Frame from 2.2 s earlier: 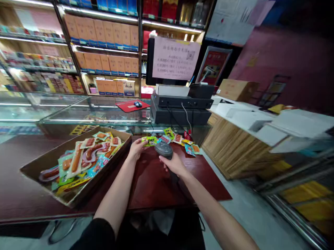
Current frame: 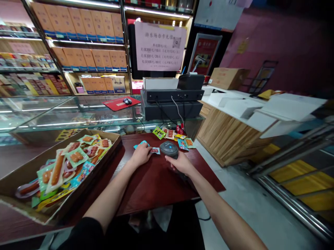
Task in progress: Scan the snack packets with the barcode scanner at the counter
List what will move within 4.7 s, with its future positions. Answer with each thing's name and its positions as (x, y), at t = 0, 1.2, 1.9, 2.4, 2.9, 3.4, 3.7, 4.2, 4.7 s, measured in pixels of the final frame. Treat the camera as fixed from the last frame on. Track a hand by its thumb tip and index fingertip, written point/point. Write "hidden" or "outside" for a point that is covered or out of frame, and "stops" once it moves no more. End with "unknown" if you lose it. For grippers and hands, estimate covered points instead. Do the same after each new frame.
gray handheld barcode scanner: (169, 149) (160, 148) (140, 150) (156, 147) (171, 148) (167, 150) (165, 151) stops
blue mini sausage packet: (142, 145) (144, 143) (64, 159) stops
blue mini sausage packet: (155, 150) hidden hidden (138, 148) (143, 145) (142, 145) (142, 145) (147, 145) (148, 145)
left hand: (152, 154)/(152, 151) (143, 143)/(143, 140) (72, 141)/(66, 135) (122, 139)/(118, 133) (144, 139)/(141, 134) (142, 144)/(136, 144) (141, 147)/(138, 143) (147, 145)/(142, 143) (146, 146)/(142, 144)
right hand: (165, 157)/(168, 158) (155, 157)/(159, 154) (136, 159)/(142, 159) (152, 157)/(156, 158) (167, 155)/(171, 156) (163, 158)/(167, 157) (162, 159)/(164, 156) (161, 160)/(164, 159) (160, 159)/(163, 159)

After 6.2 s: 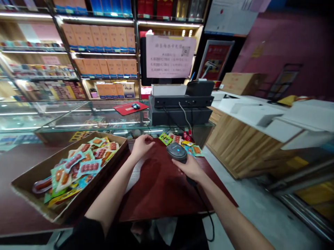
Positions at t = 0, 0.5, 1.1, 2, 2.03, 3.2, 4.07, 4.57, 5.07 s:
gray handheld barcode scanner: (177, 151) (190, 153) (177, 158) (162, 163) (162, 163) (135, 160) (215, 165) (216, 164) (207, 164)
lime green snack packet: (165, 139) (166, 139) (155, 148) (149, 150) (149, 150) hidden hidden hidden hidden
green and orange snack packet: (197, 150) (197, 150) (197, 150) (197, 150) (197, 150) (197, 150) (197, 150) (197, 150) (180, 155)
blue cartoon snack packet: (189, 150) (189, 150) (189, 150) (189, 150) (189, 150) (189, 150) (189, 150) (190, 156) (173, 162)
red snack packet: (187, 137) (187, 137) (187, 137) (187, 137) (187, 137) (187, 137) (187, 137) (186, 136) (168, 138)
white mini sausage packet: (176, 139) (176, 139) (176, 139) (176, 139) (176, 139) (176, 139) (176, 139) (172, 138) (153, 144)
left hand: (154, 143)/(152, 141) (168, 139)/(162, 135) (152, 146)/(148, 148) (145, 150)/(144, 149) (145, 150)/(144, 149) (99, 149)/(97, 146) (197, 147)/(196, 144) (201, 151)/(196, 145) (182, 155)/(178, 149)
right hand: (172, 160)/(175, 161) (186, 159)/(190, 163) (171, 167)/(175, 167) (158, 173)/(160, 170) (158, 173)/(160, 170) (129, 173)/(134, 168) (210, 171)/(209, 169) (212, 169)/(211, 168) (202, 169)/(202, 165)

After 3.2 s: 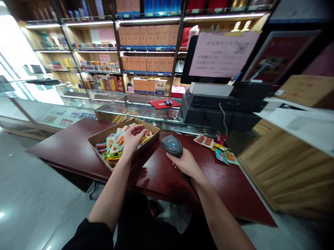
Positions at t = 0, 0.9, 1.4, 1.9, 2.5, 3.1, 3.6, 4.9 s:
gray handheld barcode scanner: (172, 146) (254, 174) (257, 174) (244, 170) (216, 168) (228, 152) (194, 141) (174, 136)
green and orange snack packet: (231, 158) (231, 158) (231, 157) (209, 156) (189, 160) (191, 145) (174, 128) (157, 119)
blue cartoon snack packet: (221, 156) (221, 156) (220, 161) (200, 161) (181, 165) (179, 162) stops
red snack packet: (221, 141) (221, 141) (221, 140) (200, 138) (178, 140) stops
white mini sausage packet: (205, 141) (205, 141) (201, 139) (181, 140) (162, 145) (161, 144) stops
left hand: (147, 130)/(144, 127) (233, 153)/(232, 150) (236, 158)/(230, 151) (213, 156)/(208, 150) (189, 165)/(190, 152) (194, 150)/(193, 148) (175, 130)/(173, 131) (156, 116)/(155, 117)
right hand: (167, 154)/(169, 152) (247, 178)/(246, 177) (250, 176)/(248, 177) (238, 174)/(237, 171) (212, 174)/(213, 170) (219, 160)/(221, 164) (191, 149)/(189, 143) (170, 143)/(170, 138)

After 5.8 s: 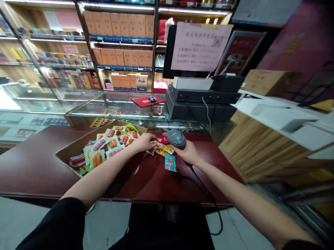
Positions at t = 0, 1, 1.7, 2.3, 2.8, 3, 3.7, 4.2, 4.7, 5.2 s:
gray handheld barcode scanner: (176, 138) (182, 144) (165, 134) (163, 127) (162, 128) (161, 130) (179, 134) (192, 140) (190, 141) (177, 137)
small yellow snack packet: (155, 144) (155, 138) (153, 127) (148, 122) (143, 119) hidden hidden hidden hidden hidden
blue cartoon snack packet: (170, 162) (170, 162) (170, 162) (170, 162) (170, 162) (170, 162) (170, 162) (171, 163) (167, 164) (156, 128)
left hand: (157, 144)/(157, 140) (159, 139)/(157, 135) (157, 132)/(153, 125) (152, 127)/(149, 123) (144, 121)/(141, 118) (135, 115)/(132, 112) (163, 147)/(163, 144) (173, 168)/(173, 158) (169, 163)/(168, 157) (157, 129)/(150, 125)
right hand: (172, 147)/(172, 144) (179, 152)/(177, 146) (161, 142)/(161, 138) (158, 136)/(158, 134) (158, 138)/(158, 135) (157, 139)/(157, 136) (174, 144)/(176, 144) (187, 149)/(190, 152) (187, 150)/(188, 152) (174, 147)/(175, 145)

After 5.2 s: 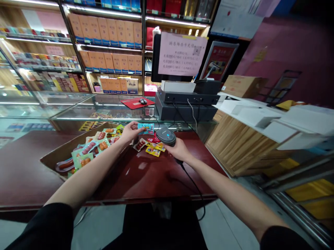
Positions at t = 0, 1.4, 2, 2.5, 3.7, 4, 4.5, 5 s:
gray handheld barcode scanner: (166, 136) (156, 136) (160, 135) (177, 137) (176, 134) (166, 126) (164, 128) (160, 131)
blue cartoon snack packet: (146, 128) (122, 116) (121, 124) (120, 130) stops
long yellow sausage packet: (153, 151) (153, 151) (153, 151) (153, 151) (155, 134) (151, 132) (151, 132) (121, 123)
left hand: (146, 128)/(140, 126) (121, 115)/(117, 113) (130, 119)/(128, 117) (155, 141)/(156, 137) (159, 133)/(158, 131) (157, 129)/(153, 127) (155, 130)/(153, 128) (127, 120)/(123, 118)
right hand: (163, 145)/(164, 144) (153, 144)/(153, 142) (157, 144)/(159, 143) (173, 145)/(175, 146) (172, 142)/(174, 143) (161, 136)/(163, 137) (160, 137)/(163, 140) (156, 140)/(157, 139)

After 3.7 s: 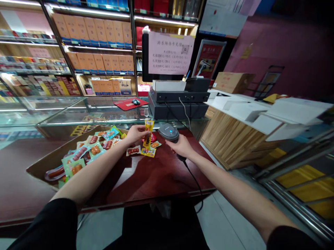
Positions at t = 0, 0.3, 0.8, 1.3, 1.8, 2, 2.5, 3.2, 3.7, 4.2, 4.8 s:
gray handheld barcode scanner: (169, 133) (157, 126) (156, 127) (152, 131) (154, 131) (163, 132) (179, 136) (172, 139) (159, 138) (152, 141) (153, 141)
long yellow sausage packet: (148, 134) (144, 133) (144, 133) (113, 125) (108, 135) (106, 138) stops
green and orange snack packet: (156, 144) (156, 144) (156, 144) (156, 144) (156, 144) (156, 144) (158, 144) (151, 139) (144, 134) (139, 130) (138, 131)
left hand: (152, 132)/(151, 131) (149, 129)/(146, 128) (147, 130)/(145, 129) (117, 122)/(114, 120) (129, 127)/(125, 124) (148, 135)/(145, 131) (157, 148)/(157, 144) (150, 146)/(149, 142) (144, 135)/(142, 131) (141, 130)/(137, 128) (139, 131)/(137, 127)
right hand: (165, 141)/(167, 142) (153, 135)/(156, 137) (152, 137)/(156, 139) (148, 140)/(150, 139) (150, 140)/(152, 141) (159, 141)/(164, 144) (176, 144)/(179, 147) (169, 147)/(173, 150) (156, 148)/(159, 150) (150, 151)/(151, 150) (152, 152)/(152, 149)

